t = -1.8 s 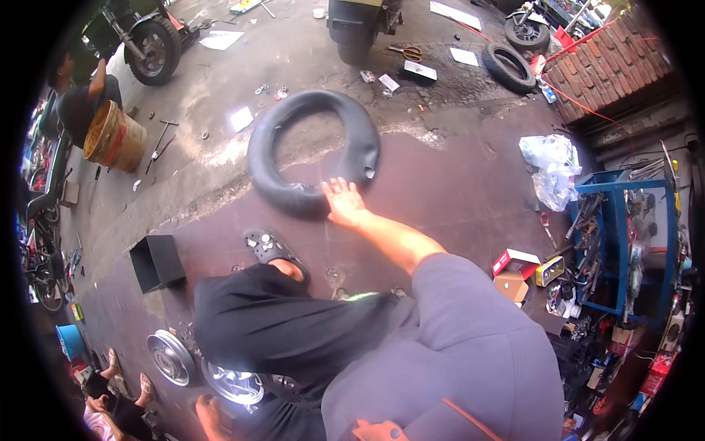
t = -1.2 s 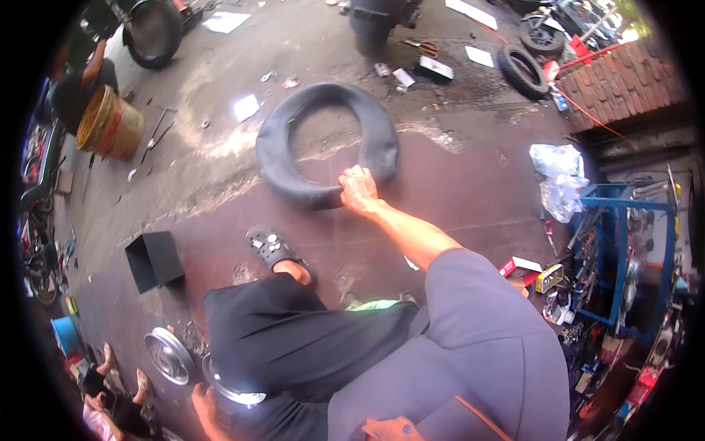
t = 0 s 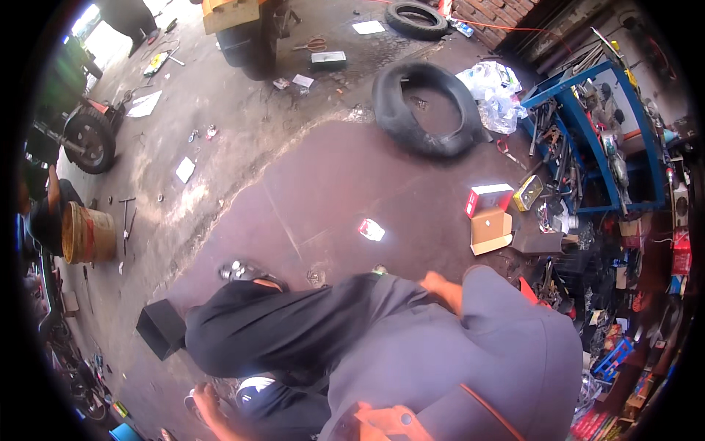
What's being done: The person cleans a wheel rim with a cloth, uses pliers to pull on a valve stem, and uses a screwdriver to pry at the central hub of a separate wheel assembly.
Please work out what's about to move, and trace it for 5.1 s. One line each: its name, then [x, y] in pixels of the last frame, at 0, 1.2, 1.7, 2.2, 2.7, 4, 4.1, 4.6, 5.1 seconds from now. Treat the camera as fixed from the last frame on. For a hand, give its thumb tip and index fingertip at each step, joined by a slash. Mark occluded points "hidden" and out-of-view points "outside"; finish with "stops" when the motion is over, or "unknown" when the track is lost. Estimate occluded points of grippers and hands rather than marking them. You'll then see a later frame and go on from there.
left hand: [208, 383]/[208, 381] [208, 326]/[209, 323] [213, 357]/[212, 353] [222, 384]/[217, 380] [239, 411]/[228, 408] [248, 410]/[245, 406] [254, 412]/[249, 409] [260, 414]/[253, 411] [254, 417]/[252, 414]
right hand: [413, 280]/[425, 279] [414, 294]/[422, 299] [404, 280]/[411, 269] [405, 276]/[409, 270] [293, 218]/[293, 210] [250, 347]/[238, 339] [255, 352]/[243, 343] [256, 357]/[243, 348] [237, 408]/[217, 403]

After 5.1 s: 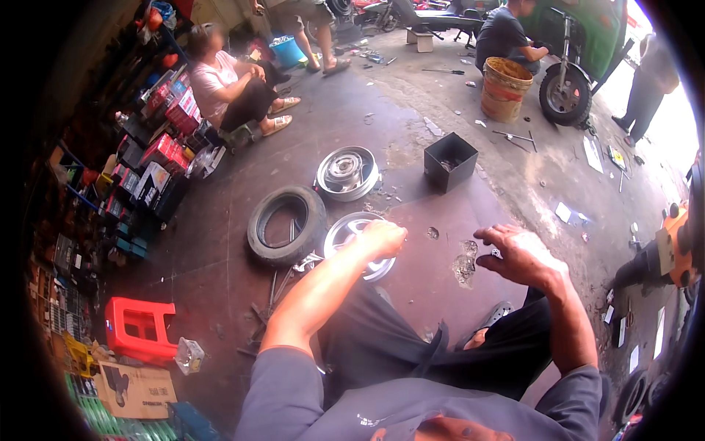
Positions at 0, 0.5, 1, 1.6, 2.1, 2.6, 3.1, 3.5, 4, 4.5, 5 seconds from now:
left hand: [394, 242]/[395, 239] [397, 240]/[397, 238] [399, 242]/[402, 236] [398, 241]/[398, 238] [399, 237]/[399, 237] [407, 244]/[413, 236] [407, 238]/[411, 227] [409, 233]/[412, 221] [404, 236]/[409, 230] [392, 238]/[394, 238] [395, 240]/[393, 231]
right hand: [485, 260]/[483, 236] [479, 290]/[477, 269] [483, 289]/[482, 268] [482, 290]/[481, 269] [485, 286]/[482, 265] [512, 239]/[507, 222] [503, 250]/[501, 237] [502, 250]/[502, 236] [496, 253]/[497, 239] [495, 257]/[496, 245] [489, 253]/[491, 251]

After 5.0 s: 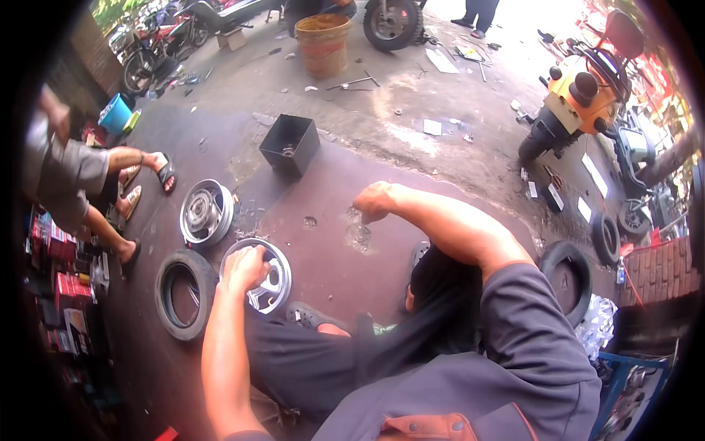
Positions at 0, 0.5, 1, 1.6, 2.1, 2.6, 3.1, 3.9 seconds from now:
left hand: [269, 264]/[262, 255] [273, 261]/[266, 251] [270, 263]/[263, 253] [276, 269]/[271, 254] [296, 273]/[297, 254] [345, 301]/[334, 293] [262, 164]/[257, 163] [336, 55]/[327, 67]
right hand: [369, 216]/[370, 211] [375, 215]/[375, 207] [372, 213]/[373, 210] [357, 220]/[355, 207] [435, 255]/[435, 213] [463, 248]/[459, 220] [541, 125]/[530, 137] [580, 200]/[576, 215]

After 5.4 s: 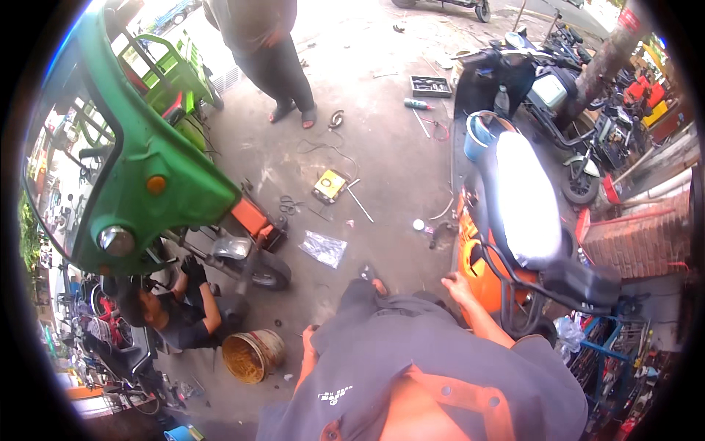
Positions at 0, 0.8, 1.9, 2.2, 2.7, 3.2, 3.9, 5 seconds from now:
yellow-handled pliers: hidden [298, 62] [298, 62] [298, 62] [298, 62] [298, 62] [298, 62] [306, 23]
small gray crumpled rag: hidden hidden [302, 62] [302, 62] [302, 62] [302, 62] [302, 62] [353, 25]
left hand: [322, 323]/[320, 322] [324, 213]/[321, 216] [323, 75]/[318, 80] [328, 61]/[327, 66] [304, 41]/[302, 47] [304, 36]/[303, 41] [303, 65]/[299, 64] [354, 21]/[361, 24]
right hand: [443, 277]/[447, 273] [408, 116]/[412, 119] [418, 72]/[421, 75] [404, 19]/[407, 22] [379, 28]/[382, 31] [345, 18]/[349, 20] [306, 63]/[300, 63] [310, 26]/[309, 27]

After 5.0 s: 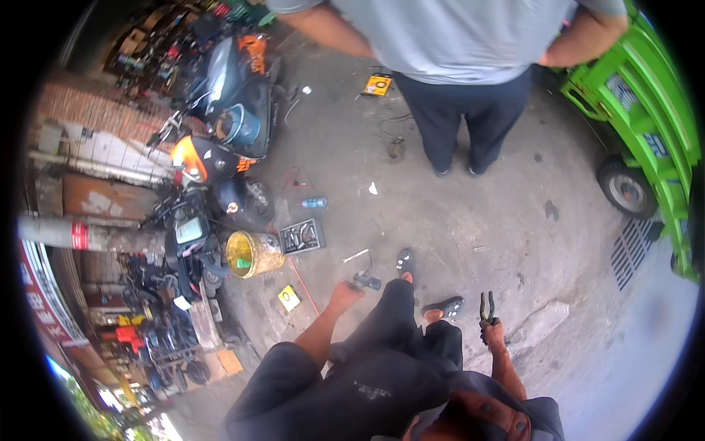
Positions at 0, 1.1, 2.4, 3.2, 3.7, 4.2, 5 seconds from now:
yellow-handled pliers: [486, 313] [285, 152] [267, 24] [259, 1] outside outside outside
left hand: [362, 291]/[353, 287] [298, 172]/[293, 152] [277, 32]/[278, 32] [267, 6]/[270, 7] [261, 0]/[263, 2] outside outside
right hand: [482, 320]/[486, 320] [305, 163]/[314, 164] [364, 59]/[369, 61] outside outside outside [303, 7]/[301, 13]

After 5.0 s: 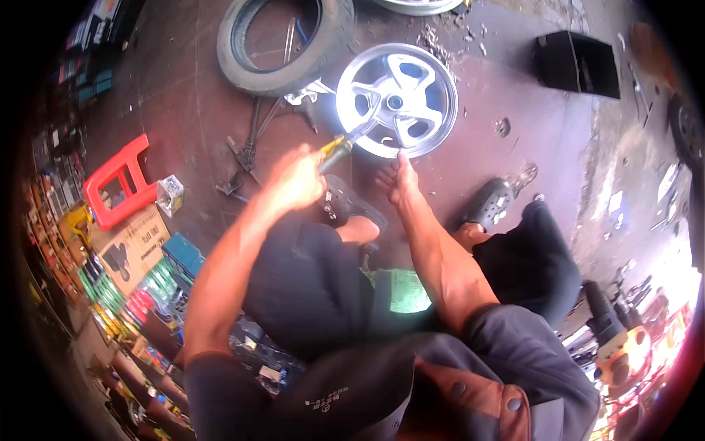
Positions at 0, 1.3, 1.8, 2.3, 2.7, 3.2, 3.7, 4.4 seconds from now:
silver spoked wheel rim: [397, 101] [403, 151] [408, 153] [403, 156] [402, 154] [390, 162] [420, 176] [415, 213]
yellow-handled pliers: [344, 143] [385, 191] [398, 199] [387, 198] [404, 193] [398, 194] [401, 224] [399, 232]
left hand: [315, 177]/[318, 158] [362, 209]/[361, 199] [384, 218]/[377, 209] [380, 221]/[372, 215] [383, 217]/[382, 216] [390, 215]/[390, 213] [402, 236]/[405, 231] [390, 251]/[405, 236]
right hand: [401, 148]/[393, 162] [407, 172]/[409, 170] [408, 174]/[410, 171] [409, 175]/[410, 173] [422, 169]/[426, 169] [420, 174]/[424, 178] [457, 167]/[457, 154] [450, 209]/[450, 190]

